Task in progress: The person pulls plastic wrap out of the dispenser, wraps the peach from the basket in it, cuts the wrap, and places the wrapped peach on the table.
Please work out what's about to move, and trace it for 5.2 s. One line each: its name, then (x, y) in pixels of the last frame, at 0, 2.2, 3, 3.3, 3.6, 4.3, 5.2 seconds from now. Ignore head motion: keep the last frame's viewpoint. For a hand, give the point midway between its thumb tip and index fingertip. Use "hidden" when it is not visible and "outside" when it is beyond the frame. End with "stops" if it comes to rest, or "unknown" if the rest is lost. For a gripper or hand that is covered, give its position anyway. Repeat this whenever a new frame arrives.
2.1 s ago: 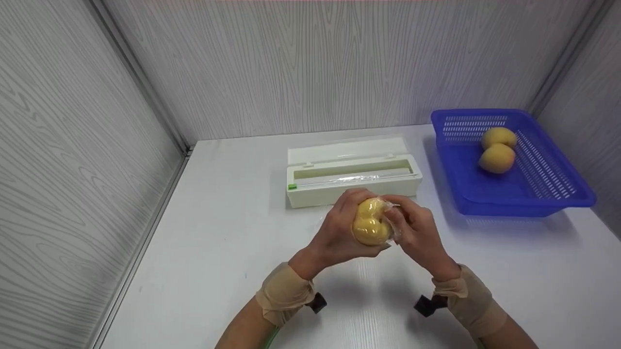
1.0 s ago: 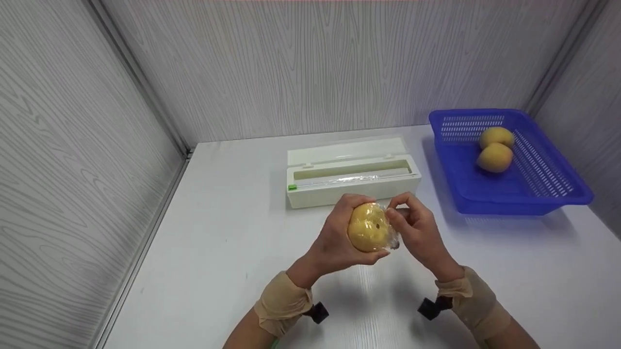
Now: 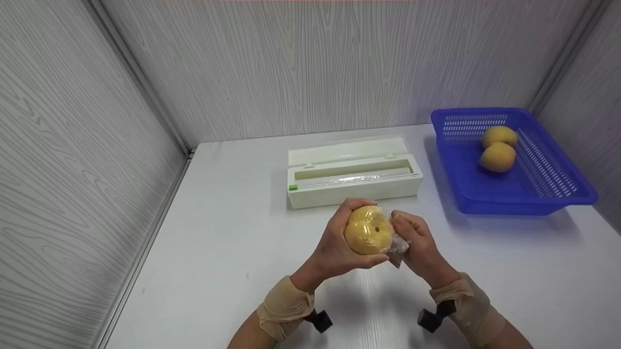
yellow peach in plastic wrap: (369, 231) (383, 226) (378, 205) (375, 202) (374, 203) (362, 205) (369, 197)
left hand: (376, 226) (391, 220) (382, 195) (379, 191) (373, 192) (360, 193) (370, 192)

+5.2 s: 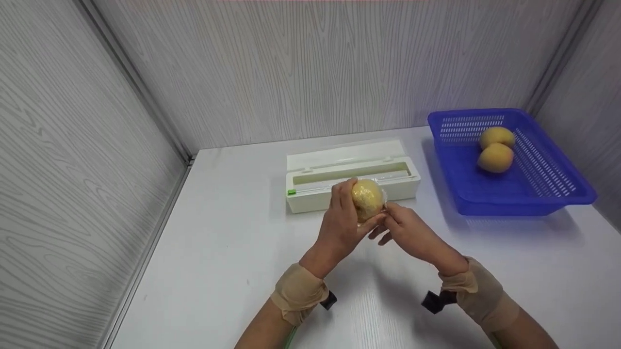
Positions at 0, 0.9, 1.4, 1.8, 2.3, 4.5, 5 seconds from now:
yellow peach in plastic wrap: (366, 201) (362, 209) (376, 219) (376, 203) (375, 205) hidden hidden
left hand: (366, 195) (363, 202) (369, 204) (358, 186) (368, 191) unknown
right hand: (369, 212) (374, 209) (362, 195) (373, 184) (368, 187) (342, 213) (335, 218)

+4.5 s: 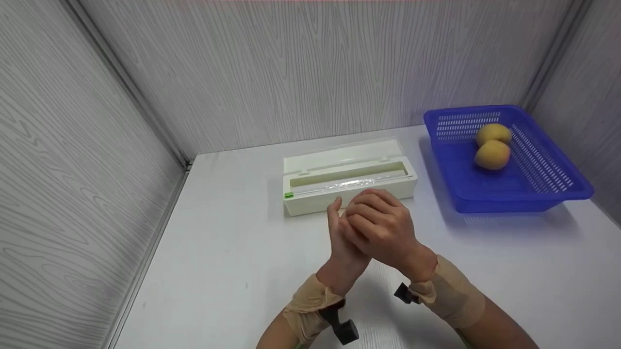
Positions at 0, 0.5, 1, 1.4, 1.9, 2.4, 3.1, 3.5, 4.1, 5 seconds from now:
yellow peach in plastic wrap: hidden hidden (355, 220) (357, 220) (359, 219) (359, 207) (364, 211) (357, 218) (359, 212) (366, 217)
right hand: (338, 216) (330, 221) (337, 204) (341, 198) (339, 202) (353, 183) (358, 183) (345, 201) (344, 201) (354, 198)

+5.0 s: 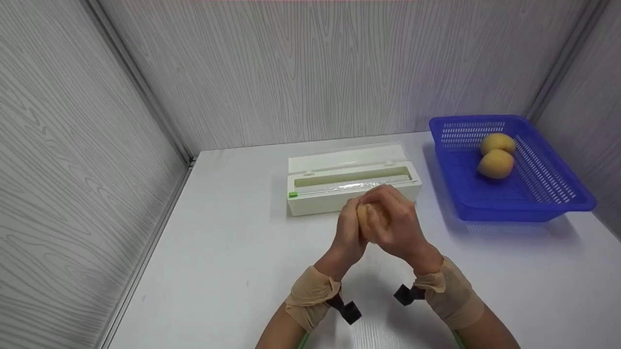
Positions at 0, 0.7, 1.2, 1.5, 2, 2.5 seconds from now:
yellow peach in plastic wrap: (372, 219) (387, 212) (374, 208) (370, 213) (368, 225) (366, 235)
left hand: (364, 193) (386, 211) (367, 206) (363, 210) (360, 218) (358, 229)
right hand: (361, 200) (381, 187) (375, 194) (372, 208) (369, 220) (367, 231)

